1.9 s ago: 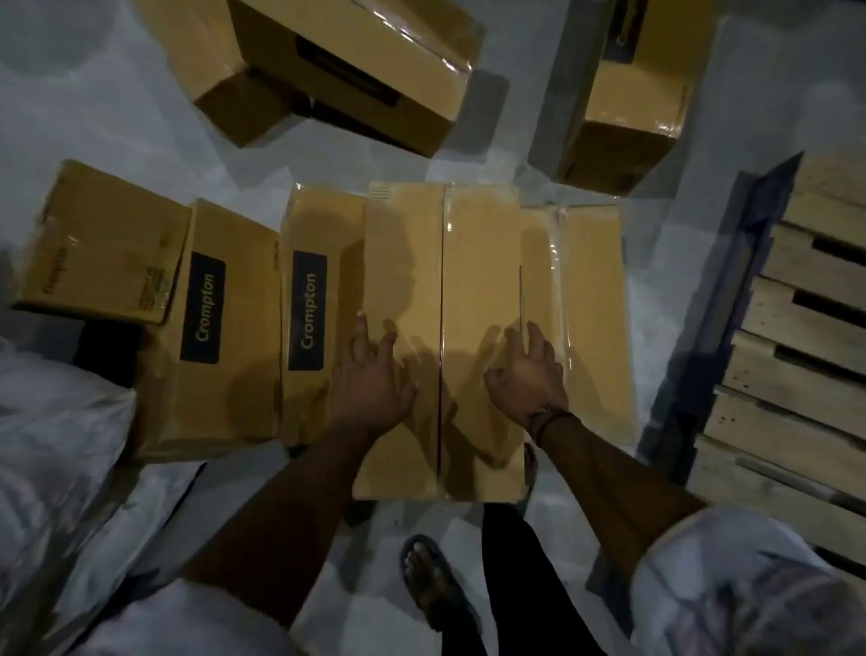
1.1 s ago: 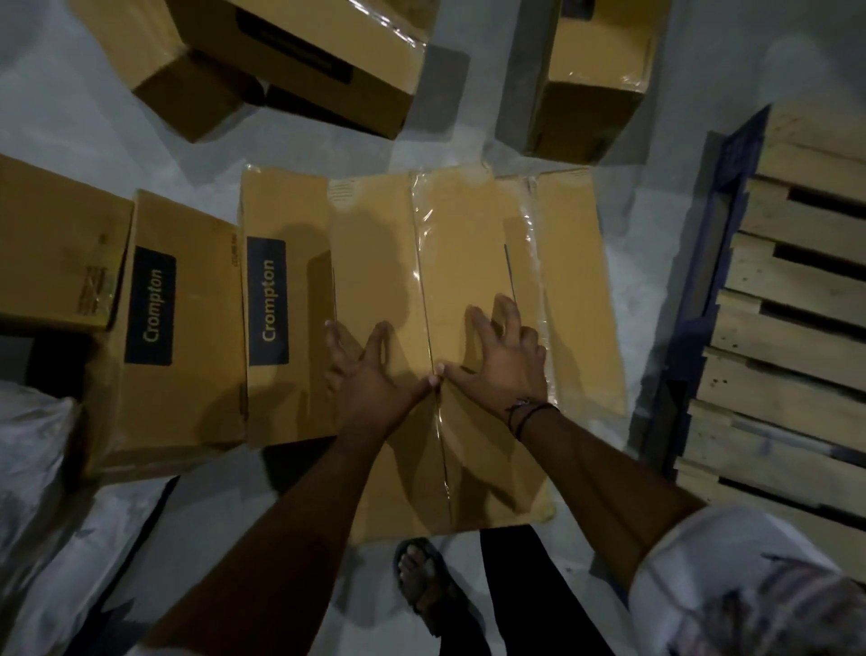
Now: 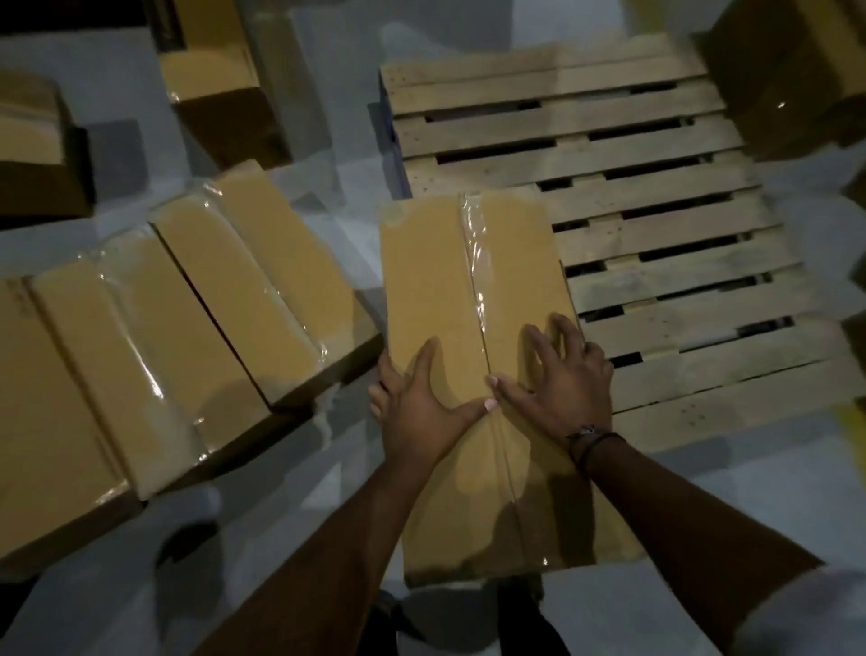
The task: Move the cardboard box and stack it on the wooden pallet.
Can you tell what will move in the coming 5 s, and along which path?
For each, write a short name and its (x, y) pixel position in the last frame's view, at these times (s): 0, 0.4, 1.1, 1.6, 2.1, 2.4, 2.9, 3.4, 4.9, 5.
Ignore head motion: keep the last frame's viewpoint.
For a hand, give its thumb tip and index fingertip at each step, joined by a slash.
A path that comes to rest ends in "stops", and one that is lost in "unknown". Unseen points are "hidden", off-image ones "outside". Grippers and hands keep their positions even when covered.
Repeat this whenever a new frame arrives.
taped brown cardboard box: (490, 379) (488, 336) (488, 305) (482, 289) (493, 294) (494, 297) (512, 306) (543, 312) stops
left hand: (493, 399)/(430, 337) (506, 396)/(468, 345) (524, 510)/(505, 452) (525, 501)/(508, 457) (543, 515)/(526, 466) (539, 514)/(526, 466) (543, 525)/(507, 482) (504, 479)/(472, 442) (378, 478)/(340, 444) (348, 493)/(310, 463)
right hand: (496, 377)/(532, 329) (554, 378)/(560, 327) (610, 485)/(607, 436) (621, 482)/(618, 447) (644, 493)/(637, 459) (644, 494)/(639, 465) (622, 519)/(618, 474) (540, 451)/(534, 407) (403, 425)/(391, 376) (373, 442)/(362, 390)

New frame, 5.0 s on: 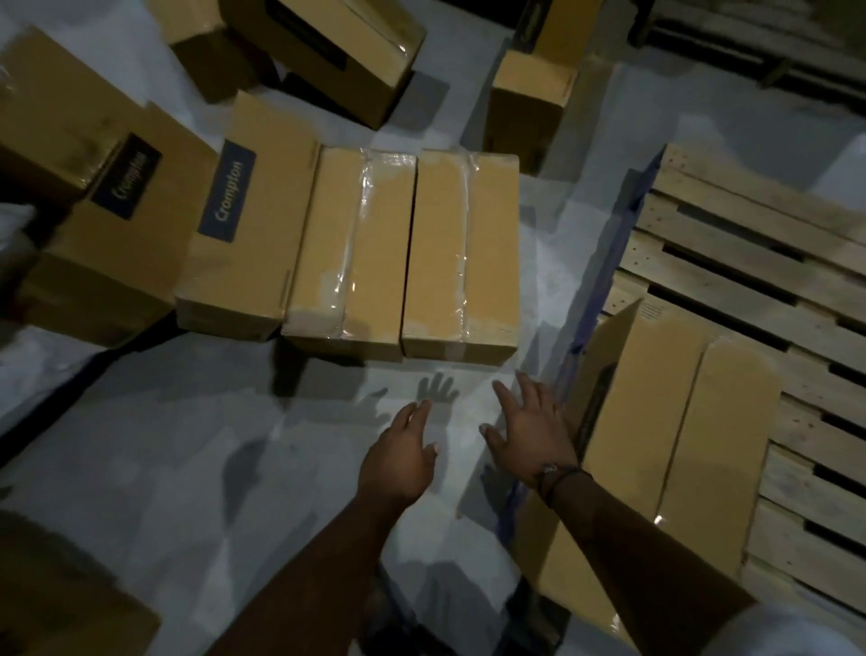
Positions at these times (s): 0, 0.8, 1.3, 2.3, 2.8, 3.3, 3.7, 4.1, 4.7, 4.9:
taped brown cardboard box: (463, 254) (463, 254) (468, 254) (484, 263) (506, 269) (640, 456) outside outside outside (838, 580)
left hand: (435, 440)/(423, 396) (423, 303)/(419, 279) (437, 245)/(430, 227) (475, 232)/(457, 213) (500, 247)/(473, 210) (676, 456)/(637, 393) outside outside outside (826, 636)/(783, 547)
right hand: (483, 419)/(499, 375) (465, 286)/(479, 263) (485, 245)/(496, 231) (486, 229)/(509, 218) (508, 239)/(543, 223) (682, 453)/(731, 428) outside outside outside outside

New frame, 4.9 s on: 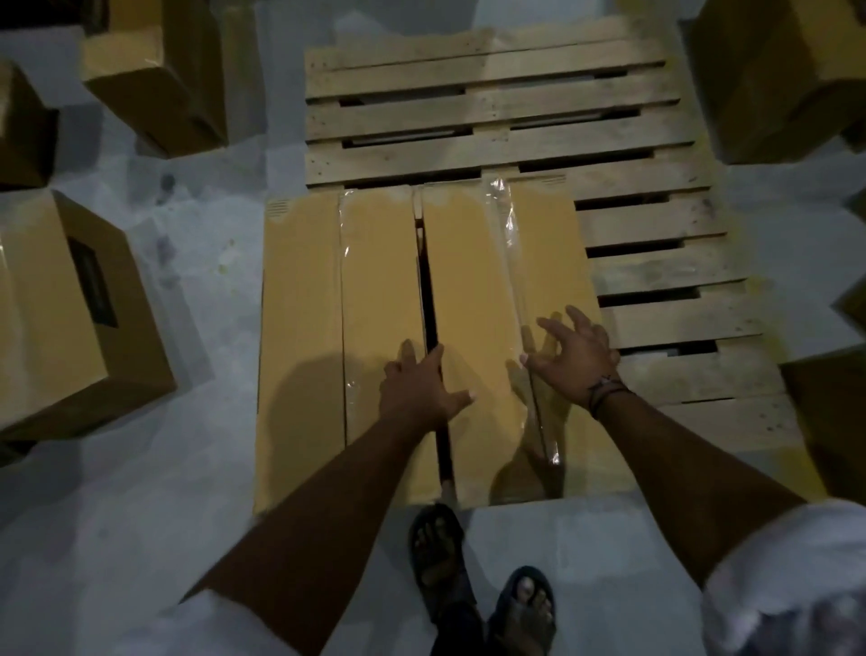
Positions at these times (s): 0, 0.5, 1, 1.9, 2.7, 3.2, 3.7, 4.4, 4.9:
taped brown cardboard box: (521, 338) (522, 333) (521, 333) (508, 329) (505, 325) stops
left hand: (474, 393)/(436, 341) (458, 497)/(441, 420) (474, 516)/(442, 442) (479, 467)/(437, 409) (475, 460)/(444, 379) (475, 459)/(446, 387) (480, 451)/(453, 347) (473, 404)/(456, 291) (473, 402)/(456, 291)
right hand: (521, 358)/(539, 321) (532, 453)/(558, 405) (564, 508)/(609, 440) (538, 457)/(581, 398) (512, 412)/(568, 365) (511, 409)/(559, 356) (502, 386)/(508, 343) (494, 330)/(504, 291) (485, 280)/(497, 248)

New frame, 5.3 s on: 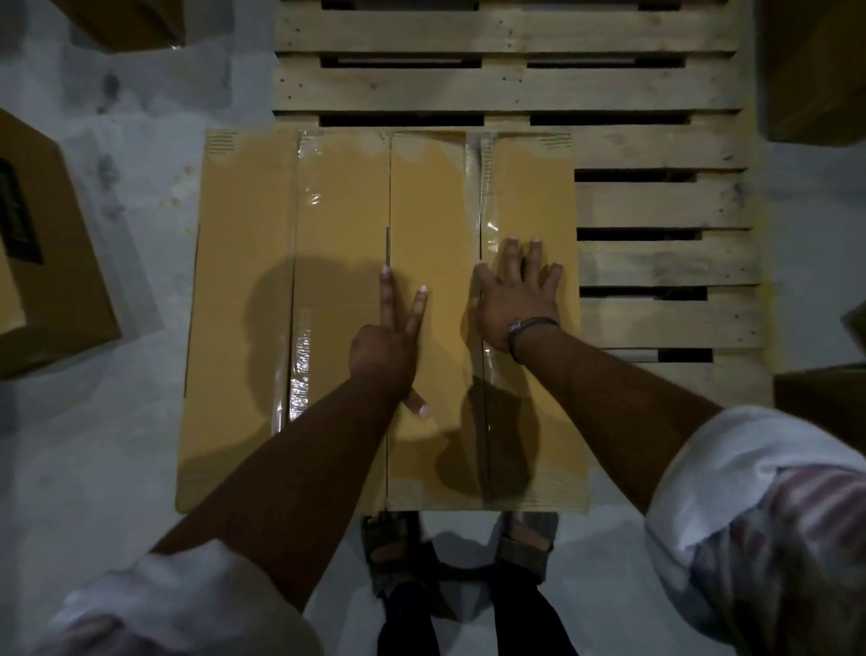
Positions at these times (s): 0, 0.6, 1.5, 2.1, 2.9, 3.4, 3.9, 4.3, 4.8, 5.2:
taped brown cardboard box: (825, 399) (825, 399) (825, 399) (825, 399) (825, 399) outside outside outside outside outside
left hand: (427, 412)/(427, 279) (428, 422)/(404, 339) outside outside outside outside outside outside outside (845, 436)/(819, 382)
right hand: (481, 296)/(483, 265) (472, 435)/(490, 397) outside outside outside outside outside outside outside outside

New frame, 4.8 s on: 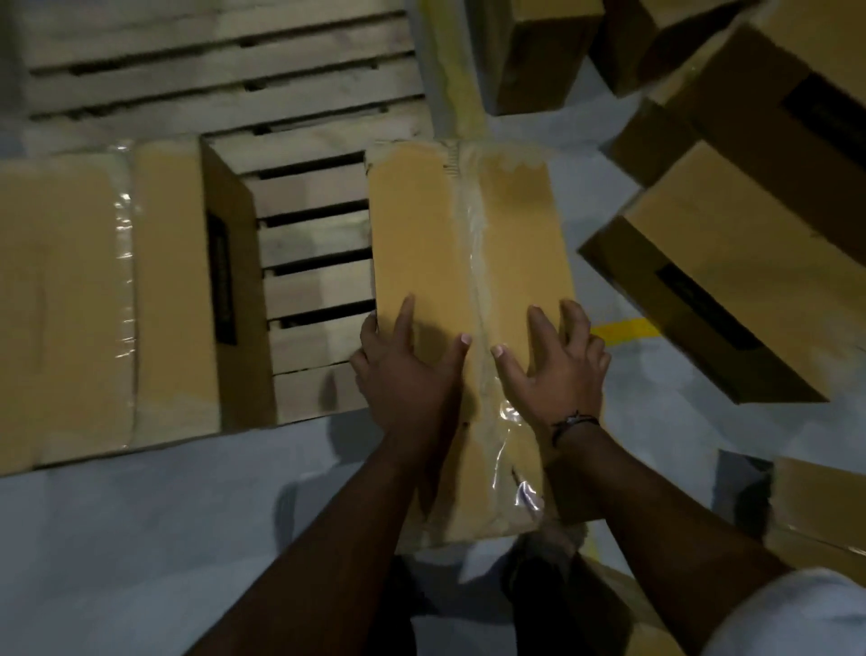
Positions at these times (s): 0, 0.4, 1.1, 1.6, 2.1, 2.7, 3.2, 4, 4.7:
taped brown cardboard box: (480, 338) (374, 302) (315, 279) (309, 277) (309, 272) (307, 268) (306, 270) (307, 268) (292, 265)
left hand: (466, 333)/(408, 296) (285, 308)/(265, 271) (236, 389)/(226, 339) (246, 465)/(222, 361) (247, 444)/(221, 360) (245, 441)/(223, 356) (253, 436)/(223, 352) (252, 437)/(222, 353) (239, 430)/(216, 349)
right hand: (502, 350)/(532, 313) (363, 324)/(391, 288) (326, 362)/(348, 300) (320, 422)/(337, 354) (361, 421)/(333, 359) (358, 415)/(337, 354) (349, 362)/(368, 334) (369, 376)/(378, 323) (356, 363)/(380, 314)

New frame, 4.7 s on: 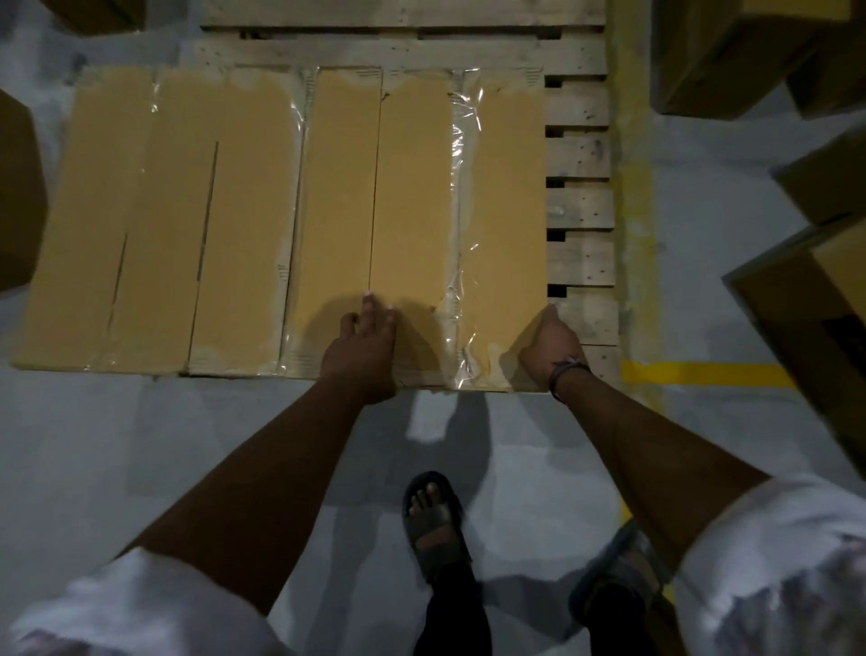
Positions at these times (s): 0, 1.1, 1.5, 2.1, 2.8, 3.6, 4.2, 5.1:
taped brown cardboard box: (457, 230) (532, 287) stops
taped brown cardboard box: (809, 325) (809, 325) (809, 325) (809, 325) (762, 339) (692, 333) (684, 310) (551, 266)
left hand: (397, 388)/(390, 301) outside outside outside outside outside/(794, 320) outside/(827, 256) (580, 277)/(558, 232)
right hand: (525, 348)/(557, 302) outside outside outside outside outside outside (703, 293)/(702, 235)

